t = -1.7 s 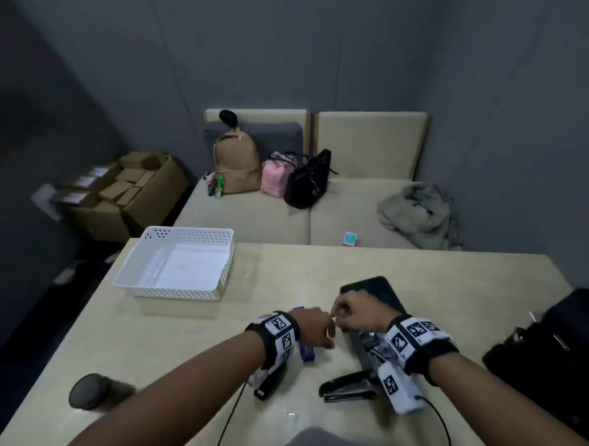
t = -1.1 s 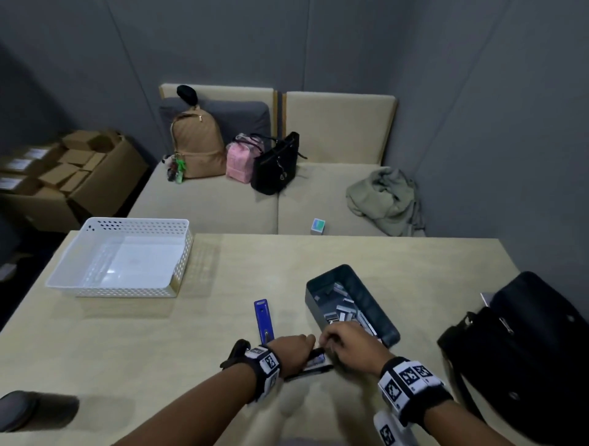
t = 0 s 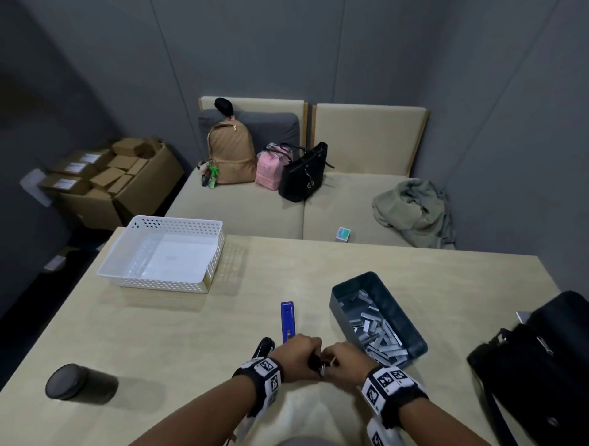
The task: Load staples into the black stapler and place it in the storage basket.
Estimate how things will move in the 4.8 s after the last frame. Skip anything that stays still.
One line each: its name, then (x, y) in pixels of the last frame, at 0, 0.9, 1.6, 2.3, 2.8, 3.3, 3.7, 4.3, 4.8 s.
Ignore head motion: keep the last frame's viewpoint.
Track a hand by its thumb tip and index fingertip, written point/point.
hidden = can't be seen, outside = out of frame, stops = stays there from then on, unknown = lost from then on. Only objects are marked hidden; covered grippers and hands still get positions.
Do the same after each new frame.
black stapler: (318, 365) (309, 375) (331, 375) stops
left hand: (318, 374)/(314, 357) (266, 379)/(266, 373) (311, 367)/(312, 363) stops
right hand: (323, 375)/(321, 368) (355, 361)/(348, 361) (350, 348)/(339, 344) (382, 339)/(378, 330) (391, 339)/(388, 334) (388, 340)/(382, 337) (385, 341)/(383, 339) (383, 338)/(381, 338) (384, 323)/(382, 324)

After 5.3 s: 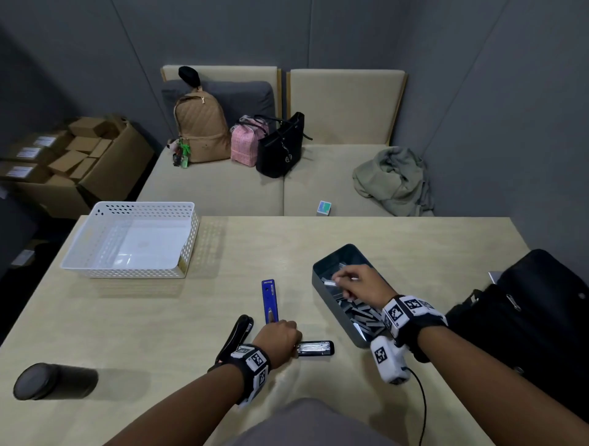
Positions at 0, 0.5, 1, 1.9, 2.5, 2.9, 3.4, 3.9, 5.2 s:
black stapler: (311, 349) (309, 350) (302, 351) (300, 352) (301, 351) (304, 350) (300, 347) (310, 345) (175, 223)
strip of staples: (335, 278) (302, 336) (305, 346) (305, 347) (307, 346) hidden hidden hidden hidden
left hand: (293, 345)/(293, 340) (292, 351)/(288, 340) (291, 353)/(288, 344) (291, 353)/(288, 345) (291, 354)/(287, 346) (291, 356)/(287, 345) (266, 341)/(266, 340) (301, 351)/(296, 336) (180, 234)/(170, 238)
right hand: (338, 280)/(334, 281) (305, 341)/(305, 332) (315, 346)/(315, 345) (312, 348)/(313, 344) (312, 346)/(309, 345) (321, 349)/(314, 340) (321, 348)/(319, 342) (320, 358)/(319, 349) (231, 291)/(228, 279)

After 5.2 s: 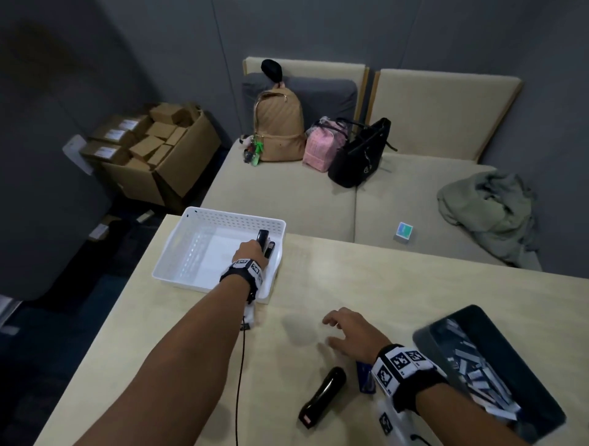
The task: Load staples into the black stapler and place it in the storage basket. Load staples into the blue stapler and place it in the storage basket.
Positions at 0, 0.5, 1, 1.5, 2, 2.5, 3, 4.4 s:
black stapler: (264, 243) (272, 243) (275, 261) stops
blue stapler: (365, 377) (365, 377) (381, 373) (416, 414) (401, 424) (406, 404) (405, 423) (411, 432)
left hand: (267, 254)/(258, 259) (270, 248)/(258, 245) (388, 381)/(383, 350) (401, 418)/(414, 406) (386, 416)/(387, 394) (396, 383)/(389, 368) (389, 417)/(385, 400) (403, 411)/(396, 396)
right hand: (327, 339)/(322, 321) (362, 330)/(354, 315) (424, 367)/(406, 351) (438, 433)/(432, 427) (431, 427)/(413, 405) (428, 423)/(409, 378) (419, 388)/(405, 385) (425, 421)/(425, 423)

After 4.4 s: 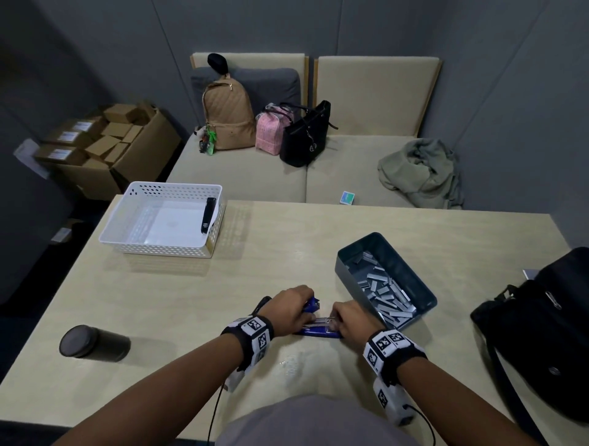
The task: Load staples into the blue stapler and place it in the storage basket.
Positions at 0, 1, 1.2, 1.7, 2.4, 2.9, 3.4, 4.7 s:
left hand: (312, 313)/(308, 304) (313, 323)/(317, 320) (314, 325)/(319, 320) (316, 328)/(307, 321) (278, 321)/(287, 317) (277, 325)/(280, 322) (315, 327)/(309, 319) (270, 326)/(285, 315)
right hand: (334, 322)/(334, 323) (339, 304)/(334, 299) (349, 296)/(341, 295) (358, 285)/(352, 283) (333, 333)/(341, 325) (335, 332)/(343, 327) (336, 332)/(335, 319) (333, 329)/(337, 323)

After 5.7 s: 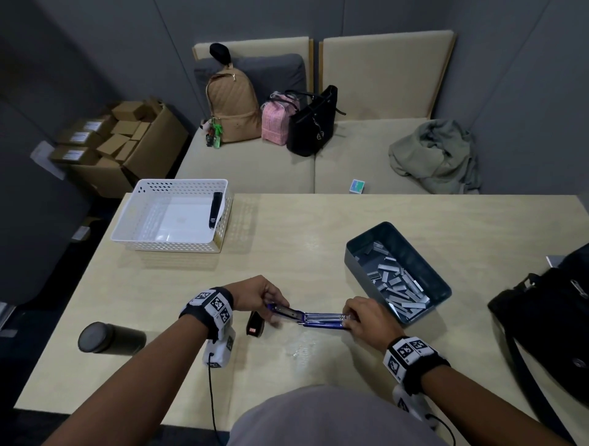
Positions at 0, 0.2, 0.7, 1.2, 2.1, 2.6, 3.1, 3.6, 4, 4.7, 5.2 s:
blue stapler: (313, 319) (318, 318) (327, 322) (328, 318) (334, 315) (329, 317) (320, 317) (315, 316) (322, 318) (329, 318) (335, 318)
left hand: (273, 322)/(286, 310) (301, 320)/(304, 310) (327, 321)/(316, 310) (327, 314)/(316, 306) (326, 309)/(314, 303) (313, 314)/(311, 303) (311, 311)/(305, 300) (279, 312)/(278, 304) (297, 318)/(293, 306) (337, 314)/(316, 309) (342, 316)/(321, 311)
right hand: (343, 319)/(345, 315) (335, 314)/(336, 310) (320, 306)/(323, 302) (326, 310)/(329, 307) (328, 302)/(329, 302) (317, 307)/(319, 301) (311, 307)/(307, 298) (343, 308)/(351, 310) (349, 318)/(358, 317) (350, 322)/(348, 313) (350, 322)/(352, 316)

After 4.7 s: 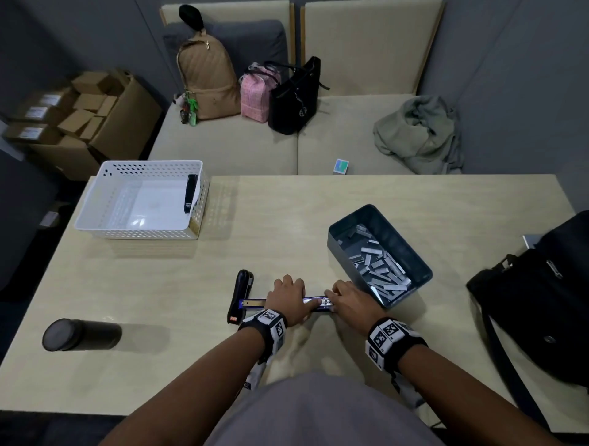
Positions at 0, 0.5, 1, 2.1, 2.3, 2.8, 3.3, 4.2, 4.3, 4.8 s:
strip of staples: hidden hidden hidden hidden hidden (369, 232) (312, 295) (309, 302) (311, 302) (317, 300)
left hand: (320, 299)/(298, 294) (325, 301)/(303, 296) (300, 301)/(307, 299) (294, 300)/(306, 296) (294, 299)/(306, 296) (293, 300)/(305, 296) (292, 301)/(305, 298) (296, 300)/(305, 298) (294, 300)/(305, 298) (299, 302)/(305, 298)
right hand: (333, 307)/(331, 297) (333, 306)/(334, 300) (331, 289)/(322, 277) (377, 283)/(378, 276) (378, 282)/(379, 281) (369, 235)/(371, 239) (316, 295)/(309, 285) (314, 303)/(312, 297) (318, 303)/(314, 297) (324, 311)/(316, 285)

